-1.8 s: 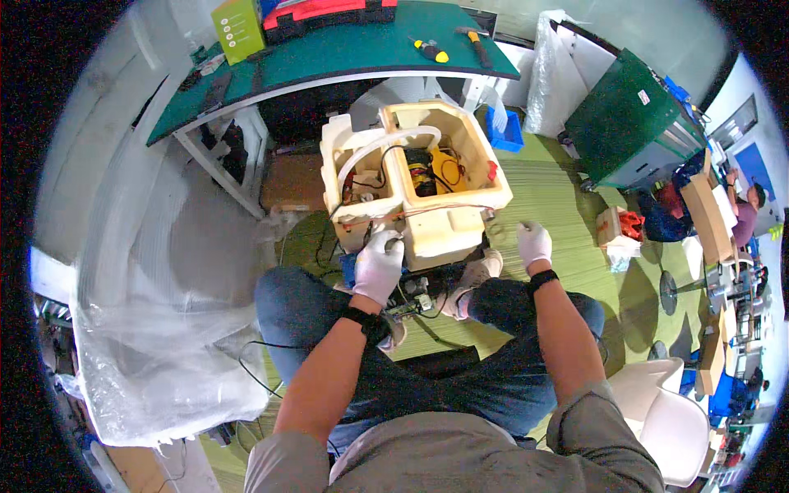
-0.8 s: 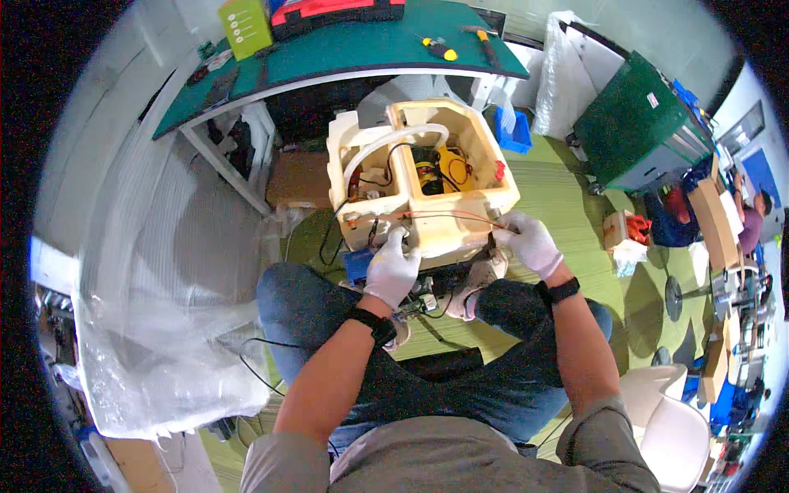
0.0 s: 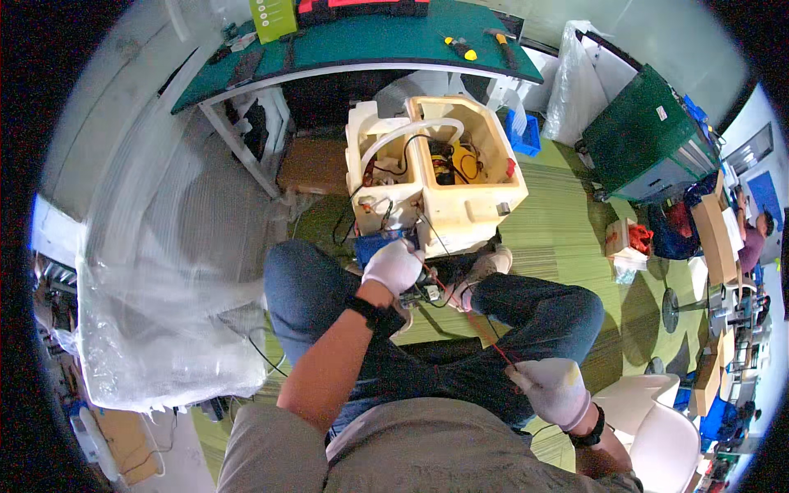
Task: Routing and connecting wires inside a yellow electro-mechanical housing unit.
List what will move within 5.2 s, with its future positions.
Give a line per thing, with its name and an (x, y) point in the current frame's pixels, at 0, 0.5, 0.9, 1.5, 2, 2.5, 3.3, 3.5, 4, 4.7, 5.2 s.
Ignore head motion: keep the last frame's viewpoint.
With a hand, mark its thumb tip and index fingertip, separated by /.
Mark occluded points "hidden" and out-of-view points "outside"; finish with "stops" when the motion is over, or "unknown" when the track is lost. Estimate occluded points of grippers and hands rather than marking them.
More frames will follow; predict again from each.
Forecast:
red and black wire pair: (466, 311) (471, 346) (495, 340) (501, 341) (429, 317) (427, 347) outside outside outside (436, 344) (410, 295)
left hand: (420, 253)/(410, 253) (458, 310)/(461, 293) (468, 318)/(446, 313) (498, 353)/(474, 351) (508, 385)/(481, 380) (490, 418)/(461, 404) outside outside outside (406, 354)/(402, 343) (381, 268)/(386, 267)
right hand: (510, 375)/(519, 378) (515, 409)/(518, 408) (578, 395)/(578, 394) (570, 332)/(572, 330) (431, 302)/(419, 286) (439, 372)/(443, 356) outside/(539, 477) outside (519, 486)/(523, 466) (496, 351)/(501, 349) (534, 276)/(522, 285)

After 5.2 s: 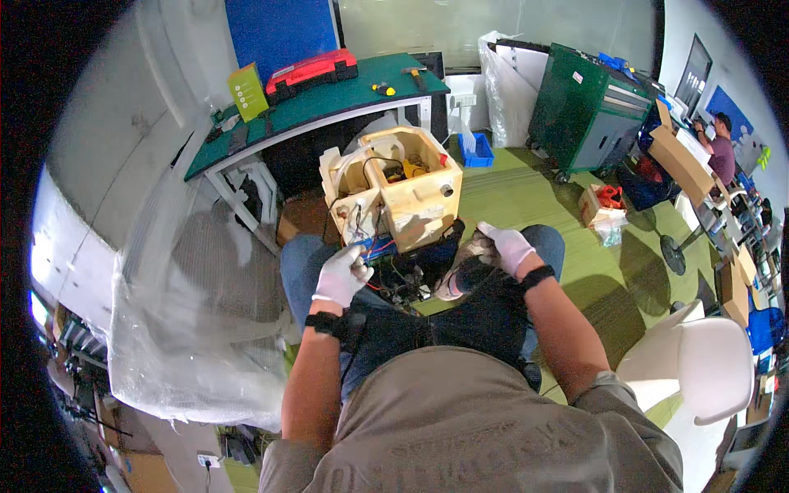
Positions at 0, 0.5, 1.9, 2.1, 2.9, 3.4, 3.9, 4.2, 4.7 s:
red and black wire pair: (385, 264) (412, 250) (418, 272) (421, 273) (418, 255) (415, 253) (423, 250) stops
left hand: (358, 247)/(363, 249) (381, 260)/(386, 258) (419, 272)/(425, 264) (416, 274)/(421, 268) (414, 267)/(417, 261) (421, 278)/(421, 272) (409, 272)/(411, 268) (419, 282)/(424, 276) (422, 281)/(427, 283)
right hand: (480, 222)/(475, 234) (458, 248)/(454, 254) (433, 272)/(430, 281) (432, 271)/(432, 279) (435, 262)/(430, 267) (435, 262)/(430, 266) (438, 255)/(435, 260) stops

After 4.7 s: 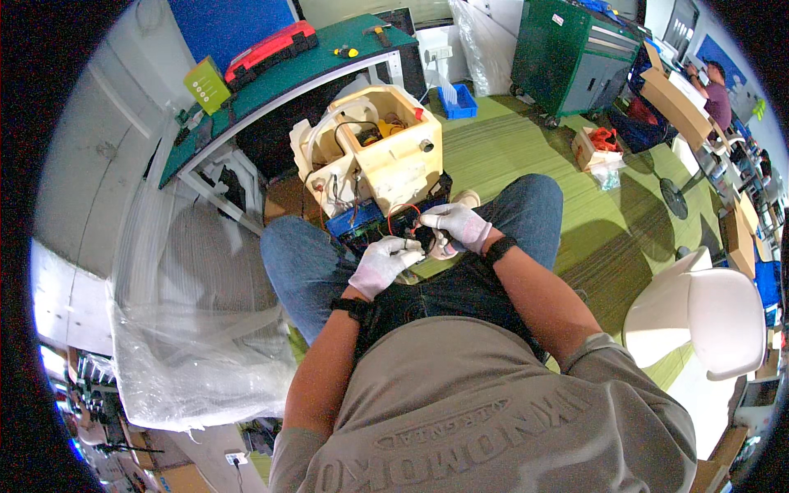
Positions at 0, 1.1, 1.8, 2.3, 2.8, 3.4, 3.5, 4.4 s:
red and black wire pair: (402, 211) (395, 219) (403, 222) (399, 230) (400, 201) (461, 308) (461, 294) (511, 292)
left hand: (409, 248)/(416, 249) (400, 248)/(405, 248) (384, 228)/(393, 232) (395, 244)/(394, 234) (381, 221)/(383, 203) (566, 392)/(572, 363) (569, 388)/(576, 362) (471, 283)/(462, 280)
right hand: (422, 219)/(422, 226) (416, 225)/(413, 233) (424, 216)/(420, 225) (423, 213)/(419, 217) (443, 188)/(438, 195) (616, 393)/(636, 365) (636, 395)/(658, 369) (643, 388)/(649, 365)

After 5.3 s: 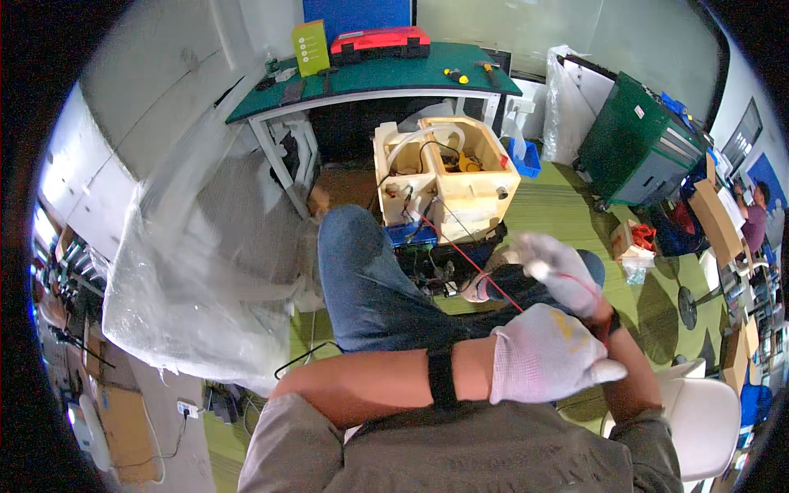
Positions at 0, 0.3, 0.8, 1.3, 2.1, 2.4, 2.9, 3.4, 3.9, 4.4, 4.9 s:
red and black wire pair: (499, 290) (507, 293) (477, 284) (485, 196) (530, 178) (524, 190) (467, 184) (487, 190) (485, 191) stops
left hand: (606, 380)/(563, 367) (626, 365)/(595, 363) (535, 320)/(559, 260) (573, 254)/(593, 222) (455, 192)/(454, 190) (455, 191)/(452, 190) (463, 187)/(460, 188) (464, 194)/(467, 175) (450, 192)/(457, 179) (456, 191)/(455, 182) (465, 189)/(451, 185)
right hand: (525, 268)/(516, 242) (434, 268)/(434, 259) (464, 257)/(459, 263) (541, 230)/(528, 237) (621, 148)/(615, 161) (607, 169)/(599, 180) (469, 189)/(468, 183) (502, 192)/(505, 196) (511, 189)/(515, 194) (508, 193)/(513, 200) (501, 199)/(505, 206)

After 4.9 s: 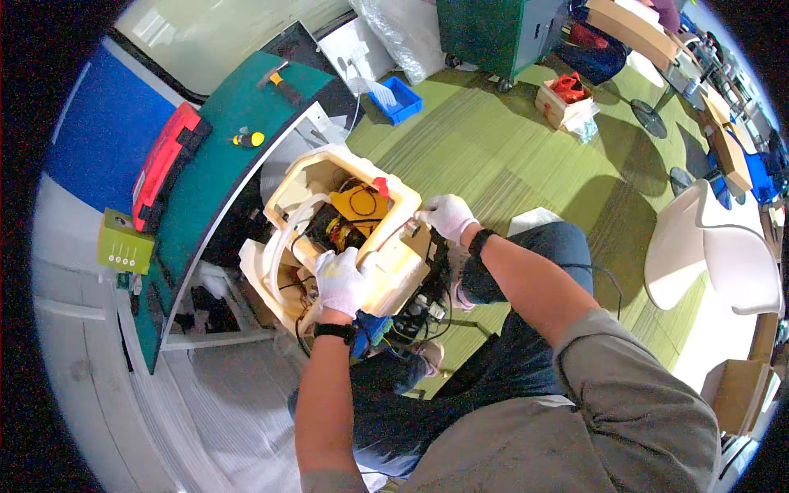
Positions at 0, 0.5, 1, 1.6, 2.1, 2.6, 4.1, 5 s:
left hand: (372, 256)/(355, 262) (373, 261)/(355, 266) (377, 252)/(361, 259) (376, 255)/(361, 262) (395, 244)/(374, 222) (402, 231)/(381, 215) unknown
right hand: (415, 217)/(424, 215) (417, 226)/(427, 227) (428, 248)/(426, 243) (422, 211)/(427, 209) (415, 219)/(425, 216) (410, 223)/(418, 219) (412, 229)/(419, 229) (416, 248)/(417, 250)

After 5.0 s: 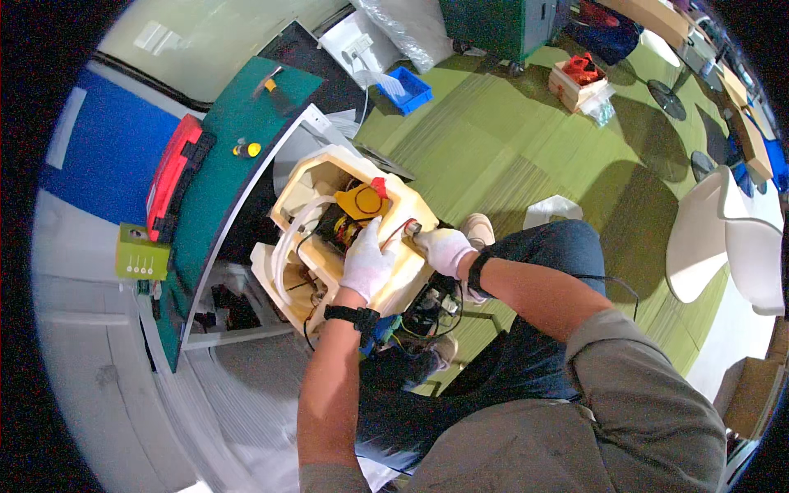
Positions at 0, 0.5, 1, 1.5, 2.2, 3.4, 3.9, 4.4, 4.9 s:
red and black wire pair: (398, 232) (392, 233) (386, 238) (387, 247) (387, 250) (381, 259) (385, 252) (388, 244) (383, 246)
left hand: (395, 239)/(378, 215) (388, 272)/(362, 240) (376, 300)/(353, 276) (340, 303)/(334, 296) (349, 304)/(347, 299) (316, 317)/(311, 308) (327, 312)/(322, 304) (337, 311)/(333, 303) (336, 307)/(331, 297)
right hand: (421, 246)/(423, 246) (441, 253)/(442, 250) (449, 252)/(450, 250) (451, 256)/(456, 254) (447, 265)/(450, 263) (454, 266)/(458, 263) (462, 273)/(463, 265) (441, 261)/(443, 257) (449, 257)/(448, 253)

